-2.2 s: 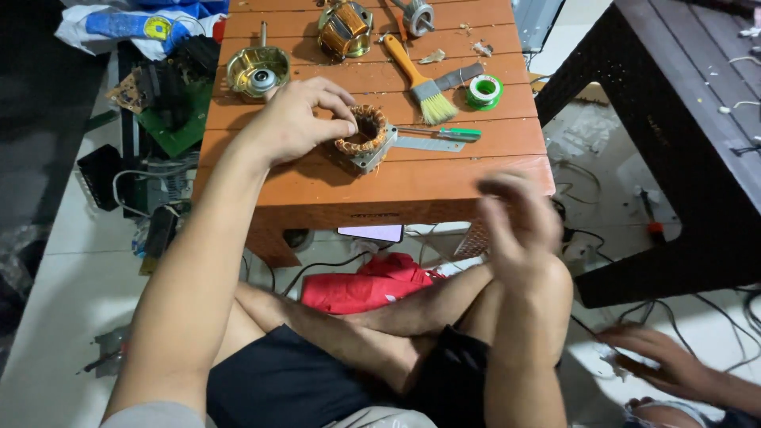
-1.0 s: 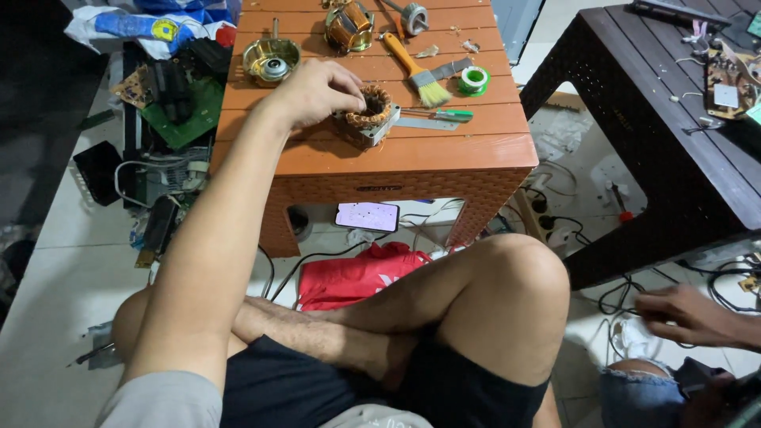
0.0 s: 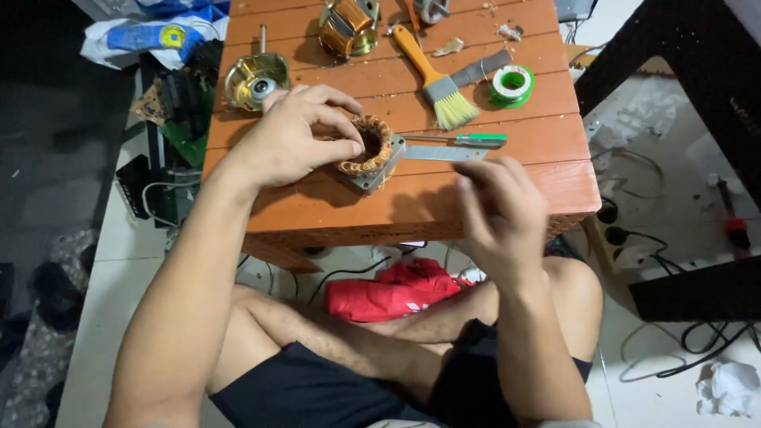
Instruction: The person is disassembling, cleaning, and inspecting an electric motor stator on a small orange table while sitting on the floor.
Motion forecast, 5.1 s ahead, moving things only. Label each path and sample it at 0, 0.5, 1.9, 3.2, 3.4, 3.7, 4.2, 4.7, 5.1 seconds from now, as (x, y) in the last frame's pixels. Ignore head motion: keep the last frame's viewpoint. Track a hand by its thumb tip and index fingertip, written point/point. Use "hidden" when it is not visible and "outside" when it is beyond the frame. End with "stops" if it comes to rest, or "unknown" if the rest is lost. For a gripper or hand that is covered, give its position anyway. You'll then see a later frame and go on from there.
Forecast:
copper-wound motor stator: (370, 152) (360, 149) (327, 162) (361, 149) stops
left hand: (356, 152)/(358, 145) (363, 153)/(364, 144) (372, 157)/(361, 151) (358, 130)/(355, 124) (356, 132)/(352, 127) (351, 130)/(348, 136) (354, 131)/(352, 139) (365, 132)/(362, 140) (368, 138)/(366, 140)
right hand: (464, 176)/(455, 165) (386, 169)/(387, 163) (465, 95)/(455, 72) (426, 132)/(425, 132) (428, 128)/(426, 129) (424, 136)/(426, 134) (418, 137)/(420, 134) (401, 145)/(400, 136) (388, 153)/(389, 139)

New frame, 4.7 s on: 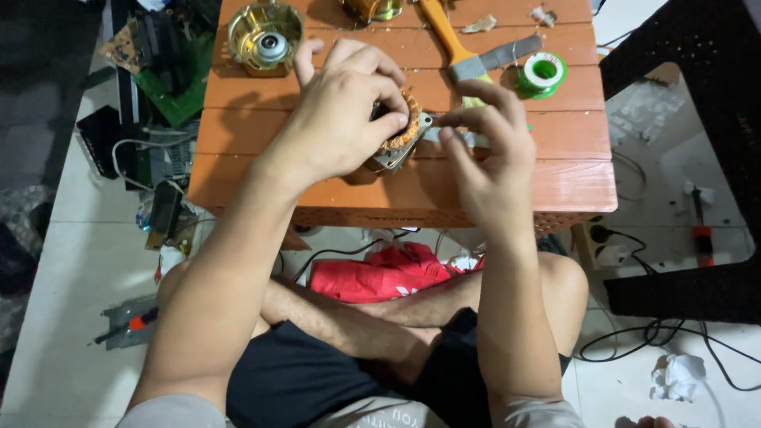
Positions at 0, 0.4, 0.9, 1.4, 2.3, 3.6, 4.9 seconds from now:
copper-wound motor stator: (398, 128) (394, 133) (393, 135) (395, 142) (394, 156) (374, 136) (374, 140)
orange-handled paintbrush: (461, 59) (461, 59) (461, 59) (461, 59) (461, 59) (461, 59) (452, 3)
left hand: (403, 116)/(398, 125) (403, 123)/(399, 124) (402, 128)/(403, 124) (399, 123)/(406, 115) (408, 96)/(409, 98) (410, 166)/(352, 73) (400, 176)/(321, 79)
right hand: (442, 134)/(443, 125) (424, 141)/(430, 127) (428, 137)/(430, 135) (550, 155)/(546, 155) (423, 136)/(410, 122) (533, 6)/outside (457, 28)/(470, 2)

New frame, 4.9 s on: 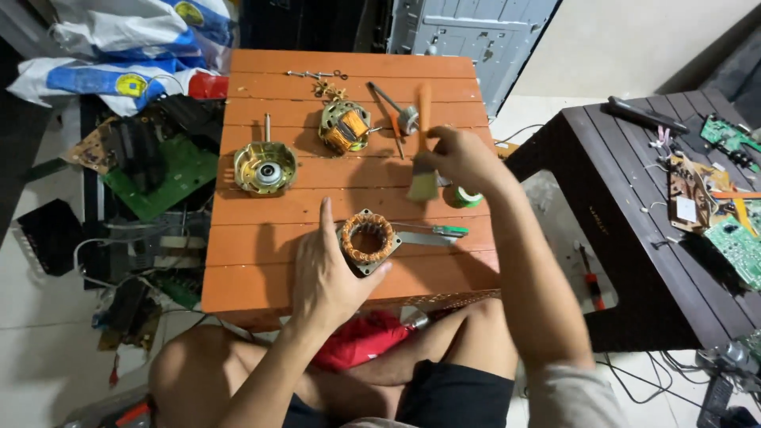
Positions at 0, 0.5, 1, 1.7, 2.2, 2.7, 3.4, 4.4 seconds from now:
copper-wound motor stator: (369, 241) (368, 241) (369, 244) (371, 237) (393, 139) (374, 103) (366, 105) (363, 99)
orange-handled paintbrush: (423, 149) (386, 121) stops
flat silver metal blade: (427, 239) (427, 239) (420, 241) (430, 280) (471, 105) (436, 87) (426, 89) (405, 111)
left hand: (388, 267)/(327, 196) (388, 267)/(331, 201) (389, 266)/(332, 199) (393, 264)/(330, 194) (425, 171)/(374, 98) (392, 131)/(370, 103) (395, 120)/(366, 92) (401, 127)/(344, 82)
right hand: (424, 158)/(430, 138) (478, 231)/(476, 211) (430, 269)/(429, 235) (438, 287)/(441, 276) (460, 110)/(467, 116) (433, 98)/(434, 98) (431, 96)/(416, 94) (407, 109)/(406, 104)

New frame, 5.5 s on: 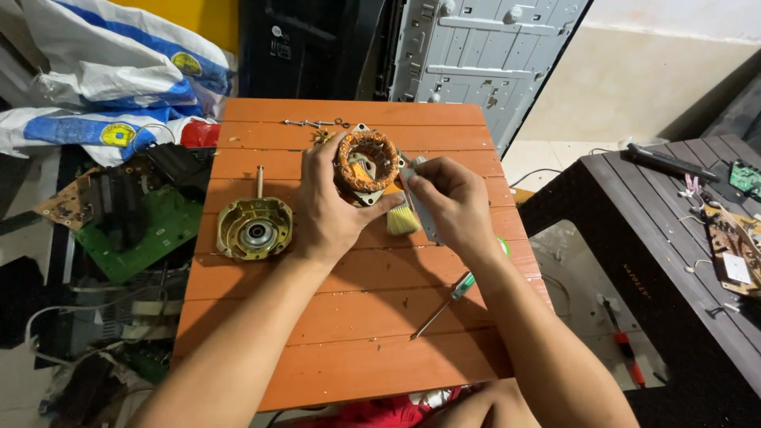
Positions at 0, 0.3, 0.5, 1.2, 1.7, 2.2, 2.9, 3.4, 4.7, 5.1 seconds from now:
flat silver metal blade: (420, 204) (423, 208) (424, 208) (412, 178) (413, 186) (413, 189) stops

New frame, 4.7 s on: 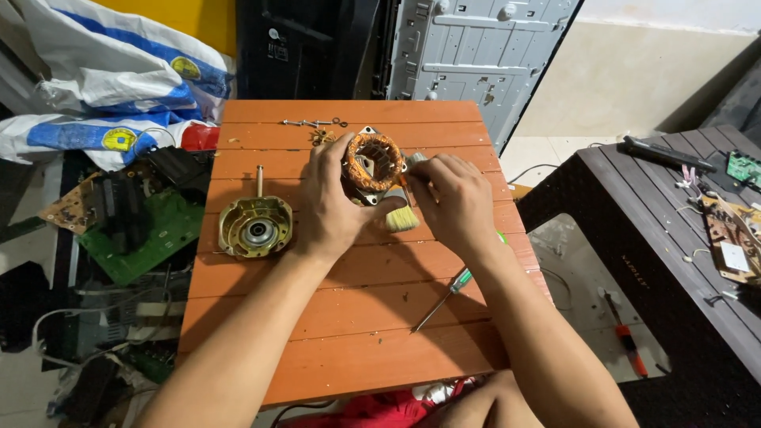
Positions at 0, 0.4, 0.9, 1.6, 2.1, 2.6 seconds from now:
flat silver metal blade: (410, 190) (409, 188) (409, 189) (413, 197) (419, 212) (420, 215)

